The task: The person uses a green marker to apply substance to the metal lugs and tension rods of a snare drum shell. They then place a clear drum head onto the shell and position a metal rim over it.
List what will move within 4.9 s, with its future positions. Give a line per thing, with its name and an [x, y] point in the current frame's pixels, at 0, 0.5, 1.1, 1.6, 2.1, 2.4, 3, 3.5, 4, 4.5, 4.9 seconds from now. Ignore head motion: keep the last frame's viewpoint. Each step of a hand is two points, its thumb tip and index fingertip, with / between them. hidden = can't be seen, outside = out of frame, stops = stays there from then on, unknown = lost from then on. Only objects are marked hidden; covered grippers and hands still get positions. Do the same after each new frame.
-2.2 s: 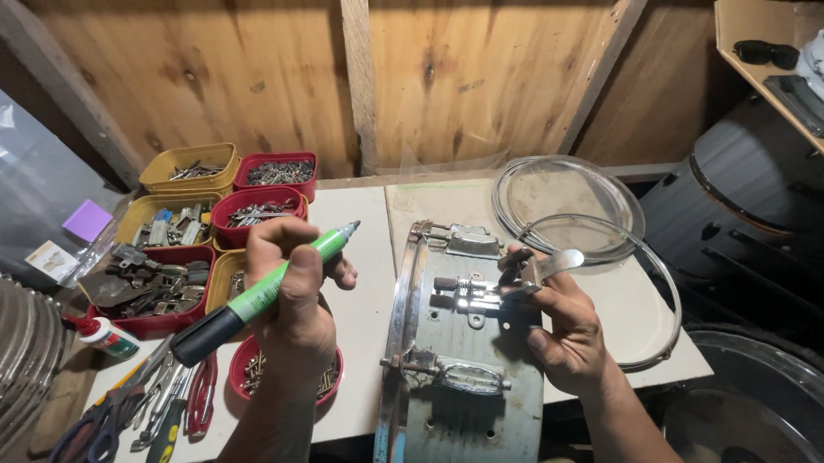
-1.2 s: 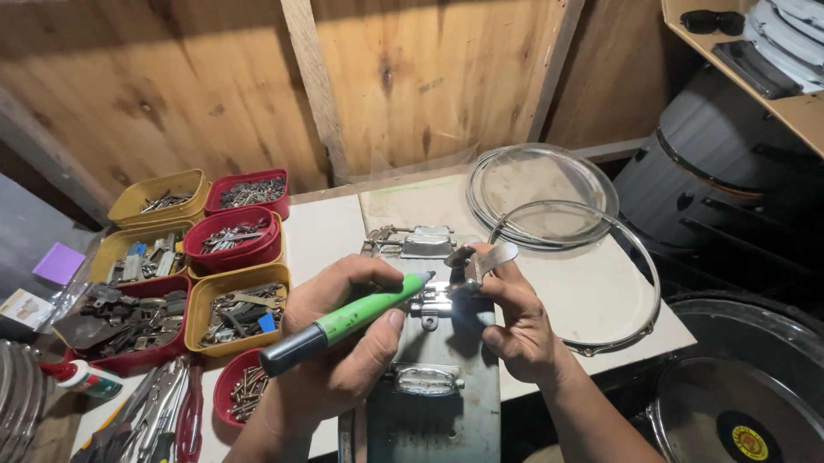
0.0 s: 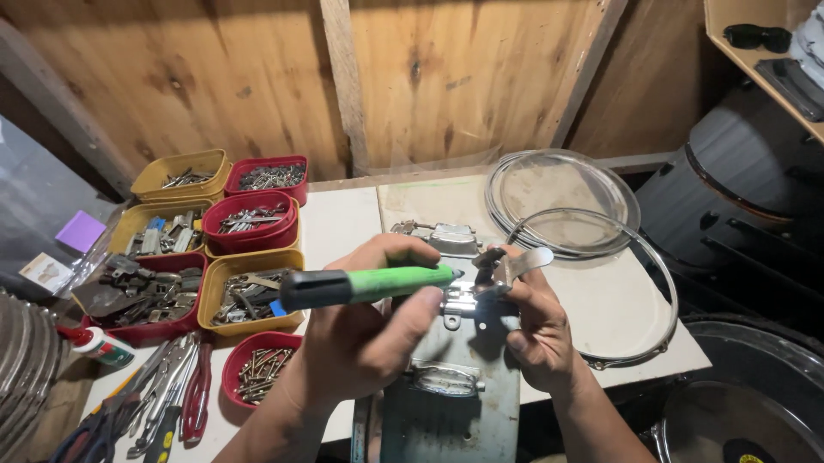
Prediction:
green marker with black cap: [371, 283] [346, 288] [389, 293] [389, 294] [389, 294] [391, 293] [391, 289] [375, 299] [404, 271] [416, 273] [435, 275]
left hand: [436, 296]/[439, 262] [387, 256]/[386, 221] [417, 289]/[411, 258] [420, 287]/[412, 262] [423, 288]/[415, 261] [421, 288]/[417, 262] [421, 291]/[417, 247] [428, 310]/[436, 280] [439, 303]/[432, 300] [443, 304]/[432, 300] [458, 303]/[419, 310]
right hand: [515, 335]/[488, 294] [517, 337]/[497, 293] [517, 338]/[504, 295] [518, 337]/[504, 296] [515, 337]/[504, 297] [509, 338]/[520, 284] [511, 339]/[507, 298] stops

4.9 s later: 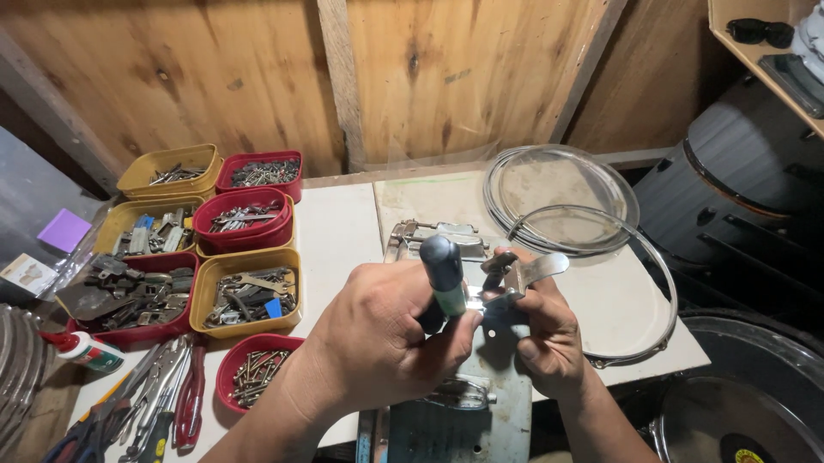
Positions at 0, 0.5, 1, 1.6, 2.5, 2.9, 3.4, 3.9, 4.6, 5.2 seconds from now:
green marker with black cap: [447, 283] [444, 276] [381, 272] [412, 217] [448, 210] [449, 210] [452, 211] [458, 215] [457, 211] [473, 217]
left hand: [471, 312]/[430, 321] [468, 309]/[439, 313] [438, 281]/[446, 272] [450, 253]/[451, 241] [472, 247]/[441, 262] [471, 247]/[439, 260] [474, 247]/[446, 260] [481, 250]/[447, 265] [477, 248]/[442, 259] [492, 251]/[443, 268]

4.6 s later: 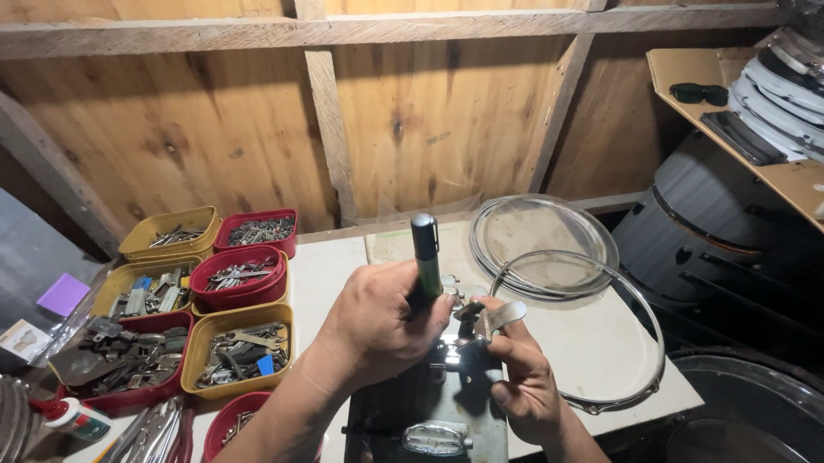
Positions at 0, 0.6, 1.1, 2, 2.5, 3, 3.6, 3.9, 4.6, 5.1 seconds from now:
green marker with black cap: [427, 265] [440, 270] [431, 269] [308, 317] [365, 358] [234, 372] [236, 387] [199, 397] [210, 394] [186, 407]
chrome snare strainer with lever: [460, 347] [470, 344] [493, 347] [481, 369] [452, 384] [332, 324] [333, 331] [302, 327] [318, 324] [266, 342]
grey snare drum shell: [429, 396] [429, 396] [429, 396] [429, 396] [428, 414] [429, 412] [409, 408] [415, 396] [425, 395] [419, 392]
left hand: [447, 297]/[416, 308] [458, 300]/[417, 317] [457, 302]/[416, 318] [350, 293]/[354, 263] [412, 346]/[407, 329] [301, 330]/[262, 322] [300, 338]/[263, 339] [266, 345]/[217, 349] [278, 348]/[230, 348] [246, 356]/[205, 357]
right hand: [499, 388]/[487, 343] [497, 389]/[475, 346] [499, 389]/[463, 346] [502, 395]/[465, 347] [498, 391]/[497, 324] [503, 398]/[493, 325] [494, 414]/[498, 343] [452, 415]/[468, 390] [458, 420]/[469, 392] [453, 430]/[468, 388]

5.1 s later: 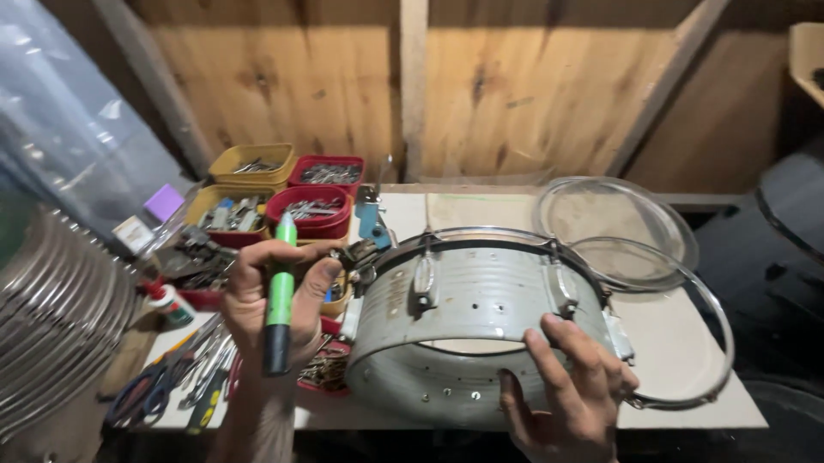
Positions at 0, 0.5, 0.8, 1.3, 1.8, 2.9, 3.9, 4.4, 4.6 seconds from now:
green marker with black cap: [281, 295] [138, 332] [162, 315] [213, 278] [214, 287] [487, 356] [490, 373] [496, 381] [494, 384]
chrome snare strainer with lever: [363, 244] [186, 269] [189, 266] [196, 247] stops
left hand: [331, 264]/[299, 256] [183, 301]/[156, 303] [191, 295]/[171, 290] [211, 286]/[216, 264] [217, 301]/[215, 268] [502, 367]/[512, 340] [465, 368]/[509, 359] [483, 372]/[515, 371] [498, 375]/[522, 373]
right hand: [507, 371]/[530, 334] [533, 352]/[548, 331] [543, 349]/[562, 323] [554, 357]/[572, 322] [550, 353]/[571, 318] [539, 412]/[530, 382] [540, 422]/[530, 381] [553, 429]/[536, 402] [551, 431]/[542, 405]

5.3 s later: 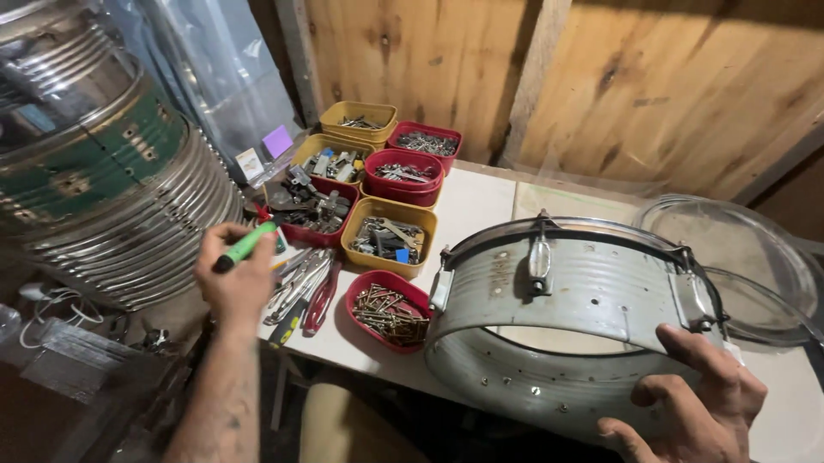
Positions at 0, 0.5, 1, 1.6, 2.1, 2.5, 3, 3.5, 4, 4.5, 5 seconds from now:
green marker with black cap: [245, 246] [239, 270] [237, 276] stops
grey snare drum shell: [566, 328] [564, 329] [556, 310] [555, 326] [563, 316] [565, 311] [553, 290] [535, 357] [526, 307] [524, 295] [532, 276]
red tub of tension rods: [389, 311] [389, 311] [389, 311] [376, 299] stops
left hand: [269, 236]/[252, 237] [241, 275]/[233, 266] [371, 306]/[365, 293] [409, 327]/[394, 319] [497, 426]/[472, 392] [471, 378]/[455, 334] [499, 319]/[466, 230] [454, 393]/[462, 377] [493, 394]/[466, 348] [516, 335]/[510, 328] [454, 331]/[444, 312]
right hand: [598, 424]/[636, 407] [590, 427]/[633, 408] [639, 376]/[660, 349] [671, 268]/[679, 269] [663, 227]/[647, 251] [617, 361]/[640, 297] [662, 323]/[691, 270] [645, 434]/[652, 385] [584, 384]/[599, 366] [577, 394]/[574, 374] [589, 315]/[603, 294]

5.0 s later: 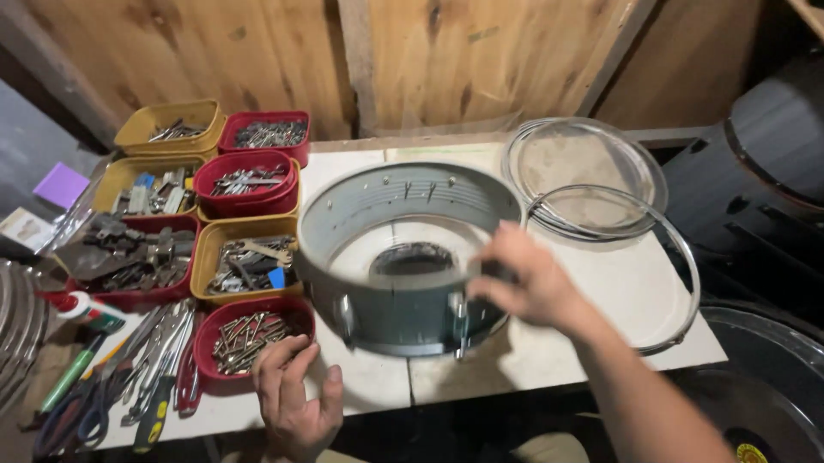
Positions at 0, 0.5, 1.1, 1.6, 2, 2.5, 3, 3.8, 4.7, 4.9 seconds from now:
grey snare drum shell: [412, 257] [417, 246] [415, 277] stops
clear plastic drum head sheet: [583, 175] [583, 175] [583, 175] [583, 175] [580, 171] [608, 92] [415, 260] [414, 254] stops
clear plastic drum head sheet: [452, 145] [452, 145] [452, 145] [452, 145] [452, 145] [452, 145] [452, 145] [452, 141] [423, 139] [416, 237]
left hand: [332, 369]/[315, 349] [307, 388]/[303, 381] [415, 320]/[409, 311] [420, 316]/[404, 308] [420, 320]/[406, 305] [426, 307]/[398, 260] [432, 311]/[399, 273] [434, 315]/[406, 287] [437, 300]/[408, 274] [414, 290]/[423, 271]
right hand: [469, 291]/[476, 265] [484, 259]/[495, 239] [457, 361]/[467, 352] [507, 222]/[508, 225] [514, 173]/[538, 153] [683, 125]/[651, 54] [528, 348]/[518, 341] [501, 195]/[497, 189] [469, 186]/[465, 155] [450, 281]/[445, 279]

